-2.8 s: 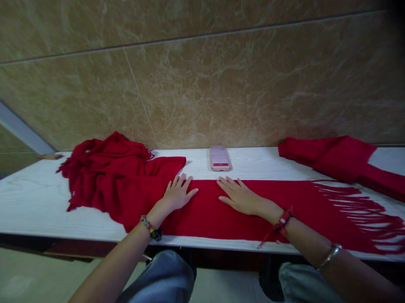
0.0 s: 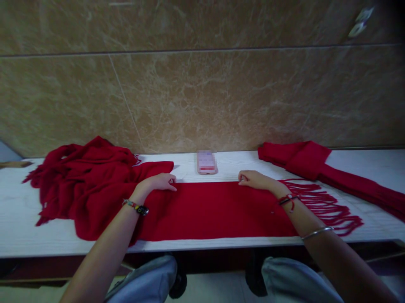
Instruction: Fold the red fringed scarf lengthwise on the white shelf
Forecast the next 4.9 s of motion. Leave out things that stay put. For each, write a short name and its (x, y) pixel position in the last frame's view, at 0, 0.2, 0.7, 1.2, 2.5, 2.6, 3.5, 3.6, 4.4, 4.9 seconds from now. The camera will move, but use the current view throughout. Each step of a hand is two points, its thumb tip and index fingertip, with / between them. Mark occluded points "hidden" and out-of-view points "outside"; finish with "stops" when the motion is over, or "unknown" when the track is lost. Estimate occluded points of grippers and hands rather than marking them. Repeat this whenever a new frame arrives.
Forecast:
red fringed scarf: (193, 211) (195, 211) (207, 206) (204, 212) (199, 206) (200, 205) (208, 197) (210, 192) (250, 200) (247, 200)
left hand: (175, 190)/(172, 187) (173, 189)/(172, 186) (185, 187)/(187, 182) (203, 192)/(207, 183) (214, 182)/(215, 181) (214, 181)/(216, 180) (216, 175)/(218, 174) (222, 168)/(223, 167) (281, 172)/(285, 172) (282, 173)/(283, 169)
right hand: (241, 184)/(239, 182) (255, 184)/(255, 184) (274, 180)/(270, 174) (221, 218)/(214, 199) (223, 220)/(216, 217) (224, 217)/(220, 218) (232, 210)/(230, 213) (238, 206)/(236, 210) (322, 214)/(312, 215) (313, 213)/(310, 213)

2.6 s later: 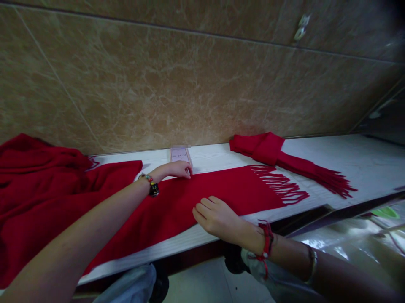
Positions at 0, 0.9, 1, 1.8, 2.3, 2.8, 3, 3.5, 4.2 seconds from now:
red fringed scarf: (174, 206) (182, 197) (183, 192) (224, 192) (221, 193) (206, 198) (204, 198) (183, 197) (174, 193)
left hand: (188, 179)/(191, 177) (190, 172)/(192, 171) (195, 164)/(197, 163) (249, 162)/(252, 162) (250, 163)/(250, 160) (217, 188)/(215, 173) (206, 190)/(206, 177) (166, 190)/(169, 178) (153, 203)/(156, 194)
right hand: (199, 215)/(195, 217) (206, 207)/(204, 210) (211, 202)/(209, 206) (280, 195)/(273, 198) (274, 196)/(272, 196) (235, 185)/(233, 172) (235, 185)/(233, 172) (222, 182)/(219, 170) (201, 182)/(198, 167)

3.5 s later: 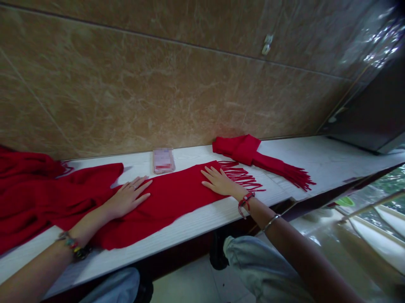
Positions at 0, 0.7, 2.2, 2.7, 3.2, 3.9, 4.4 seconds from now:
red fringed scarf: (166, 199) (155, 196) (144, 201) (143, 203) (149, 198) (157, 189) (161, 189)
left hand: (148, 194)/(152, 181) (132, 208)/(137, 198) (106, 226)/(107, 231) (98, 239)/(102, 242) (121, 225)/(138, 216) (132, 204)/(142, 201) (143, 210)/(155, 208)
right hand: (203, 182)/(202, 171) (182, 184)/(180, 170) unknown

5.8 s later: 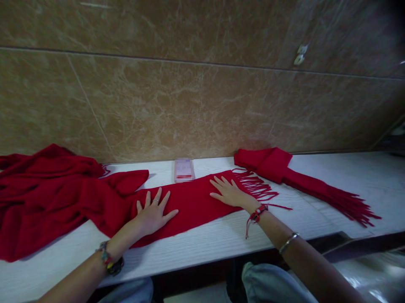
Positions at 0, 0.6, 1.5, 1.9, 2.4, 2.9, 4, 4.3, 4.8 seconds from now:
red fringed scarf: (187, 205) (186, 204) (177, 204) (177, 202) (177, 205) stops
right hand: (211, 195)/(210, 181) (214, 181)/(213, 172) (191, 223)/(183, 221) (189, 219)/(190, 222) (192, 222)/(190, 223) (195, 226)/(183, 224) (191, 228)/(185, 226) stops

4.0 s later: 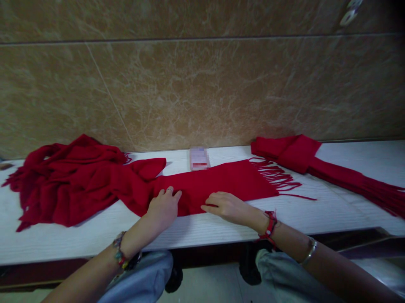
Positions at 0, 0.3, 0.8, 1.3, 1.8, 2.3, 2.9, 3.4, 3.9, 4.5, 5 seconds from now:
red fringed scarf: (195, 191) (195, 191) (194, 192) (195, 192) (193, 192) (192, 192) (189, 187) (188, 193) (187, 191) (187, 194) (188, 195)
left hand: (174, 202)/(183, 194) (175, 200)/(185, 189) (175, 193)/(182, 186) (179, 189)/(185, 182) (181, 186)/(178, 176) (164, 221)/(175, 207) (155, 204)/(166, 205) (147, 213)/(161, 209) (105, 178)/(113, 176) (155, 219)/(164, 215) (153, 229)/(157, 225)
right hand: (209, 211)/(203, 209) (209, 211)/(203, 209) (209, 211)/(203, 209) (209, 211)/(202, 209) (210, 206)/(199, 202) (204, 208)/(199, 207) (202, 201)/(198, 201) (192, 215)/(190, 217) (194, 213)/(190, 213) (194, 217)/(191, 217) (194, 215)/(192, 216)

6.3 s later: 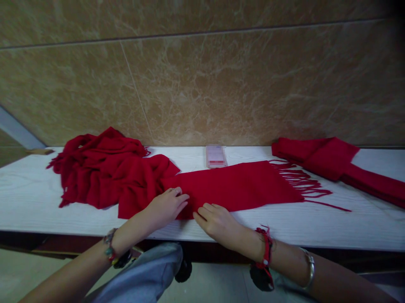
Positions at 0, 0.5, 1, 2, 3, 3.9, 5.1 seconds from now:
red fringed scarf: (206, 189) (207, 190) (205, 187) (208, 190) (209, 190) (215, 187) (209, 190)
left hand: (185, 201)/(187, 200) (183, 211)/(190, 198) (180, 207)/(184, 209) (191, 214)/(201, 215) (184, 207)/(200, 199) (201, 191)/(214, 186) (178, 219)/(185, 211)
right hand: (201, 220)/(198, 220) (203, 219)/(201, 220) (206, 208)/(204, 208) (212, 220)/(206, 217) (213, 220)/(208, 218) (212, 220)/(208, 218) (214, 213)/(209, 211)

